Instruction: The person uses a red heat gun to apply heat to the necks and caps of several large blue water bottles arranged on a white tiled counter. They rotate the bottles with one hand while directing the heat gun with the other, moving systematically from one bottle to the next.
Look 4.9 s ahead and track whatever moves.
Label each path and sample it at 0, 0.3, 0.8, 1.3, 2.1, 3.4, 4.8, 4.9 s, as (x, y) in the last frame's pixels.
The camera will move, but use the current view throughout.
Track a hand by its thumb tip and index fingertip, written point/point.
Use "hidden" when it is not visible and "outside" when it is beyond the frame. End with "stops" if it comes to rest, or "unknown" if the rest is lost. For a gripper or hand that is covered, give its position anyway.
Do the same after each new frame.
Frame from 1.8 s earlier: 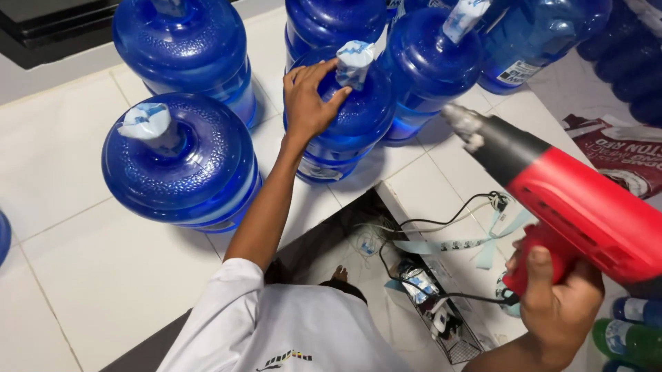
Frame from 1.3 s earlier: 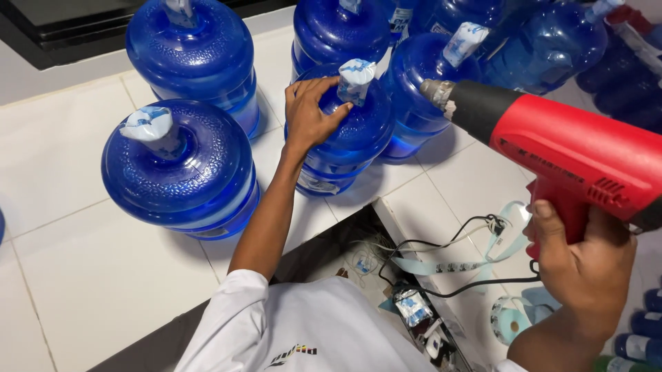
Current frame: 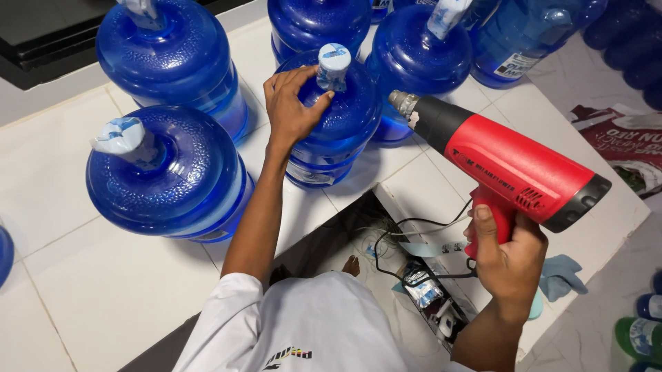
red heat gun: (507, 170) (502, 185) (509, 192) (545, 230) (515, 216) (484, 185) (474, 172) (469, 174)
large blue water bottle: (326, 116) (326, 116) (324, 118) (329, 134) (334, 116) stops
left hand: (331, 95)/(321, 70) (325, 96)/(320, 67) (300, 69)/(300, 47) (303, 122)/(277, 103) (374, 151)/(343, 121) (363, 152)/(330, 108) stops
right hand: (485, 206)/(481, 214) (480, 217)/(472, 225) (486, 229)/(480, 229) (512, 262)/(498, 262) (495, 253)/(522, 234) (467, 227)/(479, 208) (456, 214)/(475, 198) (454, 217)/(474, 200)

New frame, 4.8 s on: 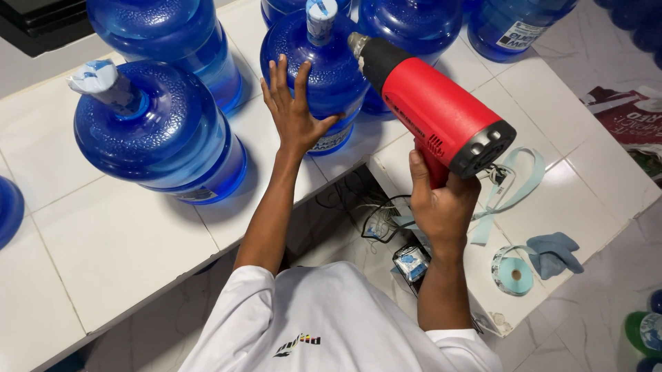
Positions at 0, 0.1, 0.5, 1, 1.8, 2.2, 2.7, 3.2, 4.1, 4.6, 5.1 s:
red heat gun: (432, 112) (428, 114) (427, 125) (463, 177) (436, 156) (427, 168) (422, 168) (458, 150) (418, 150) (427, 150) (405, 146)
large blue water bottle: (316, 77) (317, 76) (318, 78) (320, 82) (306, 120) (309, 122) (312, 121) (320, 87) stops
left hand: (347, 112)/(307, 63) (347, 111)/(307, 63) (356, 113)/(315, 72) (296, 35)/(295, 11) (338, 146)/(282, 107) (337, 146)/(282, 106) (336, 147)/(283, 109) (370, 108)/(330, 89) (365, 125)/(328, 76) (355, 133)/(332, 81) (318, 135)/(302, 54)
right hand: (414, 156)/(435, 140) (413, 159)/(434, 143) (412, 167)/(430, 155) (440, 218)/(474, 198) (424, 202)/(442, 190) (417, 213)/(432, 202) (414, 209)/(428, 199) (438, 191)/(463, 174) (403, 190)/(421, 185) (409, 188)/(425, 179) (391, 187)/(402, 193)

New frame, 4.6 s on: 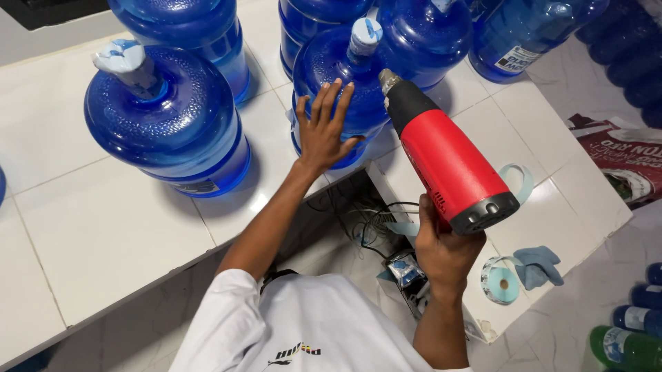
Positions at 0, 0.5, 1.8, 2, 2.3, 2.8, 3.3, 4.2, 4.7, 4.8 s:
red heat gun: (445, 160) (423, 155) (458, 186) (461, 194) (448, 211) (508, 244) (555, 212) outside outside outside
large blue water bottle: (343, 93) (344, 93) (368, 102) (365, 106) (375, 102) (417, 116) (505, 101) (564, 74) stops
left hand: (364, 138)/(350, 86) (329, 138)/(323, 57) (354, 150)/(334, 85) (331, 149)/(309, 76) (343, 157)/(325, 86) (386, 171)/(364, 105) (493, 150)/(454, 101) (486, 165)/(477, 129) (361, 151)/(346, 144) (365, 160)/(354, 150)
right hand: (425, 195)/(441, 187) (407, 193)/(416, 199) (433, 219)/(451, 218) (434, 223)/(453, 218) (419, 235)/(439, 230) (467, 256)/(489, 261) (518, 223)/(529, 226) (645, 156)/(630, 169) (643, 146)/(639, 152) (643, 143)/(636, 149)

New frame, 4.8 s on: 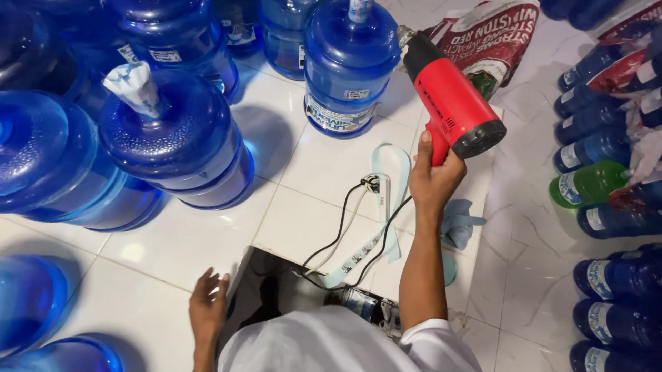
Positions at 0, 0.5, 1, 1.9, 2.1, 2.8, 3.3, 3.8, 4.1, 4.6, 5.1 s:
red heat gun: (450, 97) (448, 87) (430, 90) (418, 144) (402, 182) (330, 188) (319, 158) (287, 154) (270, 156) (278, 126) (277, 175)
left hand: (227, 279)/(215, 270) (230, 290)/(221, 277) (227, 302)/(216, 292) (184, 236)/(174, 226) (144, 153)/(98, 132) (169, 112)/(136, 102) stops
right hand: (428, 135)/(432, 134) (426, 127)/(431, 123) (411, 128)/(420, 120) (394, 182)/(398, 184) (380, 219)/(374, 228) (323, 244)/(335, 223) (311, 212)/(322, 201) (284, 213)/(302, 184) (269, 213)/(286, 185) (275, 187)/(289, 172) (273, 225)/(284, 206)

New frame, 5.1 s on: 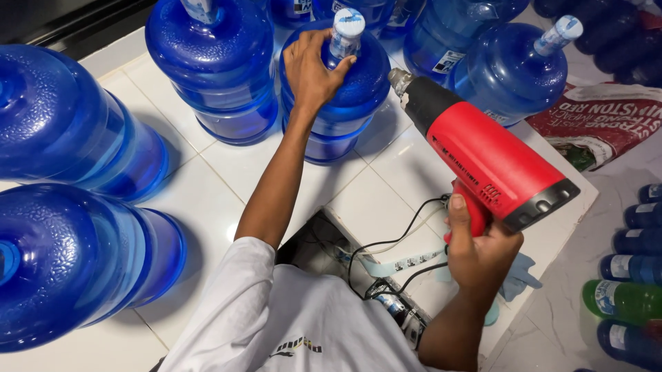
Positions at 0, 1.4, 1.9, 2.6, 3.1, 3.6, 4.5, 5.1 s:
red heat gun: (484, 155) (468, 179) (506, 227) (464, 203) (459, 196) (454, 185) (480, 177) (485, 197)
large blue water bottle: (334, 88) (334, 90) (335, 111) (340, 119) (351, 111) (348, 106) (382, 93) (392, 100)
left hand: (354, 58)/(334, 34) (320, 34)/(325, 16) (312, 97)/(293, 66) (354, 160)/(322, 111) (382, 147)/(351, 113) (359, 148)/(340, 108) (393, 146)/(390, 106) (391, 150)/(391, 84)
right hand: (460, 195)/(463, 184) (450, 216)/(456, 207) (477, 267)/(484, 254) (447, 238)/(432, 237) (440, 232)/(432, 233) (436, 217)/(425, 228) (449, 207)/(438, 223) (460, 220)/(455, 225)

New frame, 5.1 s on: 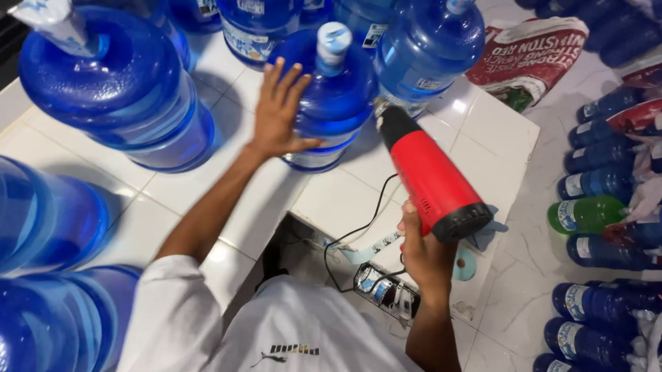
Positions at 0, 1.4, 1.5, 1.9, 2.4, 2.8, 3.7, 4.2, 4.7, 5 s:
red heat gun: (429, 176) (450, 231) (451, 229) (488, 213) (576, 215) (569, 201) (547, 195) (444, 201) (462, 191) (476, 198)
large blue water bottle: (321, 95) (332, 116) (333, 114) (340, 110) (347, 113) (345, 110) (345, 111) (347, 110) (360, 103) (365, 105)
left hand: (334, 145)/(315, 79) (311, 128)/(277, 96) (334, 163)/(278, 113) (371, 153)/(314, 126) (360, 92)/(339, 56) (375, 87)/(352, 42) (375, 87)/(349, 40) (346, 160)/(326, 95) (373, 154)/(355, 108) (387, 150)/(367, 114)
right hand: (410, 205)/(409, 209) (428, 263)/(417, 259) (431, 263)/(416, 262) (466, 251)/(447, 266) (542, 245)/(511, 244) (533, 233)/(504, 236) (520, 226)/(491, 230) (430, 231)/(418, 241) (442, 222)/(431, 229) (452, 223)/(439, 229)

